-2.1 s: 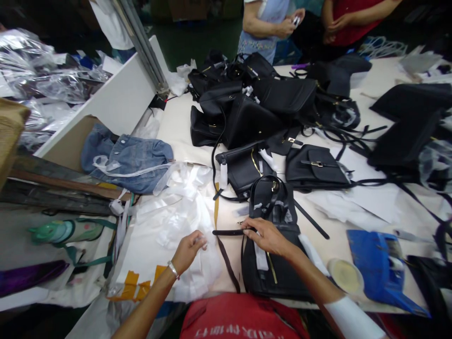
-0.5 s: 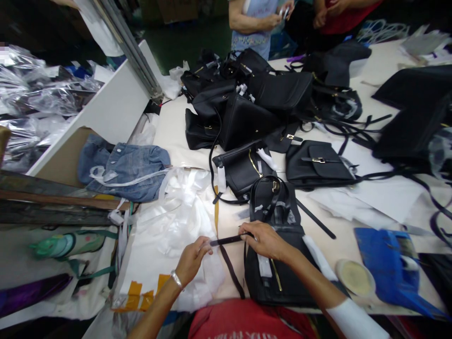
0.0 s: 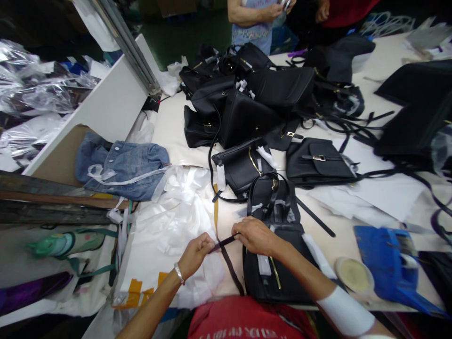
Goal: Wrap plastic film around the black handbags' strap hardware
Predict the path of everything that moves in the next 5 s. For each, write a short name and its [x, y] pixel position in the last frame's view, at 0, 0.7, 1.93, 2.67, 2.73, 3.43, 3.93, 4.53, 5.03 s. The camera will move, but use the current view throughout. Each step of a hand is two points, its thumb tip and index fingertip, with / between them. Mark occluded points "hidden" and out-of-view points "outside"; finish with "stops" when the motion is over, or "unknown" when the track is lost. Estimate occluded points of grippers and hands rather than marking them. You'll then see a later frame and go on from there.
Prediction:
black backpack with thin straps: [276, 254] [276, 252] [279, 218] [273, 260] [276, 259] [277, 272] [276, 279] [289, 268] [275, 256]
clear plastic strap sleeve: [213, 248] [221, 237] [231, 226] [205, 235] stops
clear plastic strap sleeve: hidden hidden hidden hidden [190, 276] [194, 289] [201, 281] [208, 269] [190, 282]
left hand: [215, 243]/[214, 248] [222, 233]/[222, 238] [227, 221]/[230, 226] [187, 264]/[188, 259] [186, 274]/[184, 271] [185, 275]/[187, 276] [198, 279]/[200, 280] [203, 276]/[202, 280] [188, 280]/[189, 281]
right hand: [238, 236]/[234, 236] [233, 232]/[234, 233] [242, 222]/[241, 218] [220, 260]/[226, 256] [211, 270]/[219, 263] [207, 269]/[209, 270] [208, 274]/[212, 277] [212, 261]/[219, 261] [226, 264]/[228, 267]

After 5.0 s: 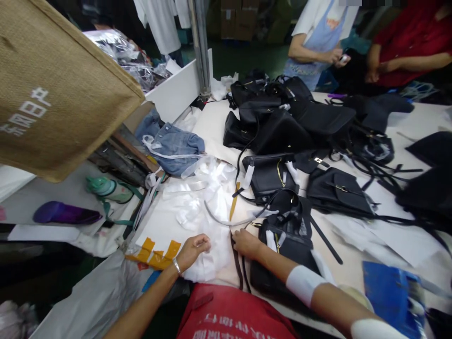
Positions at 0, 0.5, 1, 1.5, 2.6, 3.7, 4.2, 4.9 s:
black backpack with thin straps: [286, 254] [279, 254] [283, 252] [282, 245] [285, 251] [285, 250] [287, 241] [289, 248]
clear plastic strap sleeve: [210, 248] [204, 237] [208, 231] [209, 228] [217, 228] [223, 233] [215, 223] [221, 219]
left hand: [211, 245]/[209, 247] [204, 235]/[204, 237] [208, 229]/[208, 233] [207, 229]/[208, 232] [213, 226]/[217, 223] [225, 229]/[223, 235] [240, 232]/[240, 237] [251, 228]/[250, 233]
right hand: [238, 248]/[239, 252] [244, 228]/[241, 229] [246, 227]/[242, 227] [247, 226]/[242, 226] [248, 227]/[247, 229] [242, 235]/[237, 227] [246, 236]/[245, 233] [258, 233]/[256, 234]

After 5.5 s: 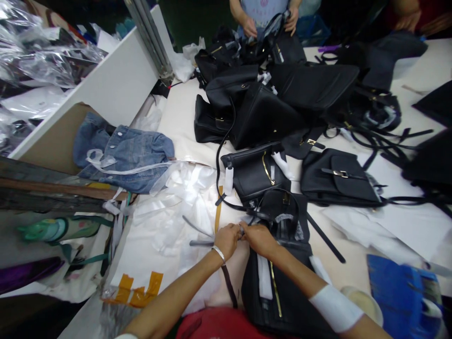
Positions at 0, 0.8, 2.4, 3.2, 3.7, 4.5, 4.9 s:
black backpack with thin straps: [279, 278] [271, 249] outside [282, 321] [275, 309] [291, 304] [291, 304]
clear plastic strap sleeve: [199, 230] [199, 230] outside [217, 287] [216, 290] [201, 292] [196, 292]
clear plastic strap sleeve: [201, 244] [199, 252] outside [210, 322] [209, 314] [200, 323] [194, 323]
left hand: [240, 235]/[242, 234] [240, 249]/[240, 249] outside [210, 316]/[210, 309] [212, 298]/[211, 301] [196, 313]/[195, 322] [191, 312]/[189, 322]
right hand: [245, 236]/[242, 228] [245, 249]/[246, 251] [247, 326]/[245, 314] [235, 298]/[235, 295] [222, 303]/[220, 297] [229, 301]/[228, 292] [229, 291]/[228, 284]

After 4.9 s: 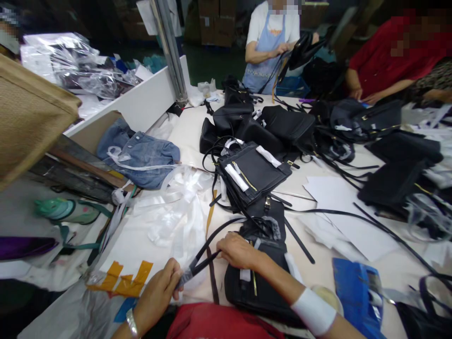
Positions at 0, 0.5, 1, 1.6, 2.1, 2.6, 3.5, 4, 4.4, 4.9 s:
black backpack with thin straps: [261, 268] [258, 266] [258, 263] [262, 263] [271, 263] [268, 270] [279, 265] [283, 263] stops
clear plastic strap sleeve: [185, 273] [201, 265] [206, 255] [209, 258] [206, 256] [207, 267] [246, 237] [251, 237] [255, 237] [252, 235]
clear plastic strap sleeve: [186, 280] [201, 271] [205, 263] [209, 264] [206, 261] [208, 273] [247, 242] [251, 240] [256, 241] [252, 239]
left hand: [184, 270]/[181, 280] [197, 262]/[195, 270] [204, 253]/[206, 257] [210, 252]/[208, 258] [206, 252]/[204, 251] [214, 257]/[210, 261] [246, 235]/[244, 239] [249, 231]/[247, 236] [253, 233]/[252, 238] [250, 232]/[248, 233]
right hand: [215, 261]/[215, 258] [216, 241]/[208, 238] [219, 245]/[220, 248] [215, 254]/[215, 256] [238, 231]/[234, 231] [243, 237]/[242, 240] [253, 238]/[248, 237] [266, 241]/[264, 236] [264, 242]/[262, 234] [274, 229]/[270, 228]

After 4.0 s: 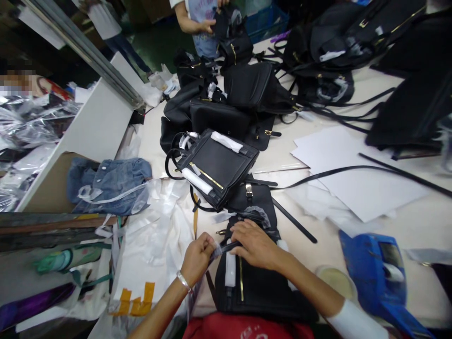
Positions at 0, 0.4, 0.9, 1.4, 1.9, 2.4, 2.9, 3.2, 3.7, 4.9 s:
black backpack with thin straps: [256, 273] [258, 276] [263, 271] [267, 274] [270, 272] [270, 269] [269, 269] [268, 271] [266, 273] [258, 274]
clear plastic strap sleeve: [218, 250] [222, 249] [224, 243] [233, 250] [240, 245] [238, 241] [239, 240] [243, 242] [237, 247] [221, 269]
clear plastic strap sleeve: [218, 253] [222, 254] [224, 248] [233, 254] [241, 249] [239, 245] [240, 244] [243, 245] [238, 252] [215, 286]
left hand: [216, 243]/[215, 249] [220, 244]/[220, 250] [219, 241]/[219, 243] [227, 247]/[226, 246] [237, 240]/[236, 238] [234, 236]/[233, 236] [236, 234]/[235, 235] [240, 238]/[238, 239] [237, 251]/[239, 250] [221, 267]/[226, 260]
right hand: [234, 252]/[234, 244] [232, 253]/[230, 243] [251, 228]/[247, 227] [248, 227]/[242, 228] [251, 229]/[246, 231] [249, 235]/[246, 237] [261, 233]/[256, 232] [251, 244]/[250, 244] [242, 240]/[237, 249] [237, 247]/[229, 246]

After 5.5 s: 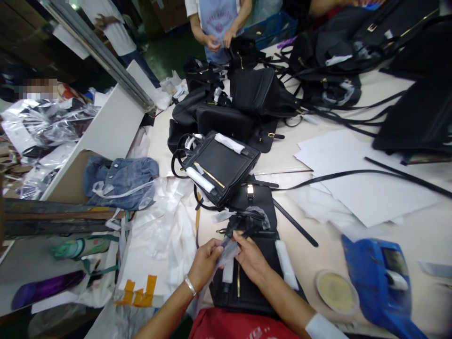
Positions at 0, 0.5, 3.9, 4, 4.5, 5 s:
black backpack with thin straps: [253, 264] [255, 263] [249, 246] [253, 247] [257, 254] [256, 256]
clear plastic strap sleeve: [227, 250] [231, 248] [207, 269] [210, 264] [244, 230] [244, 229]
clear plastic strap sleeve: [228, 256] [233, 255] [209, 272] [211, 267] [246, 233] [246, 231]
left hand: [225, 247]/[226, 249] [223, 240]/[223, 246] [248, 239]/[245, 232] [244, 239]/[243, 232] [243, 228]/[242, 229] [240, 225]/[239, 226]

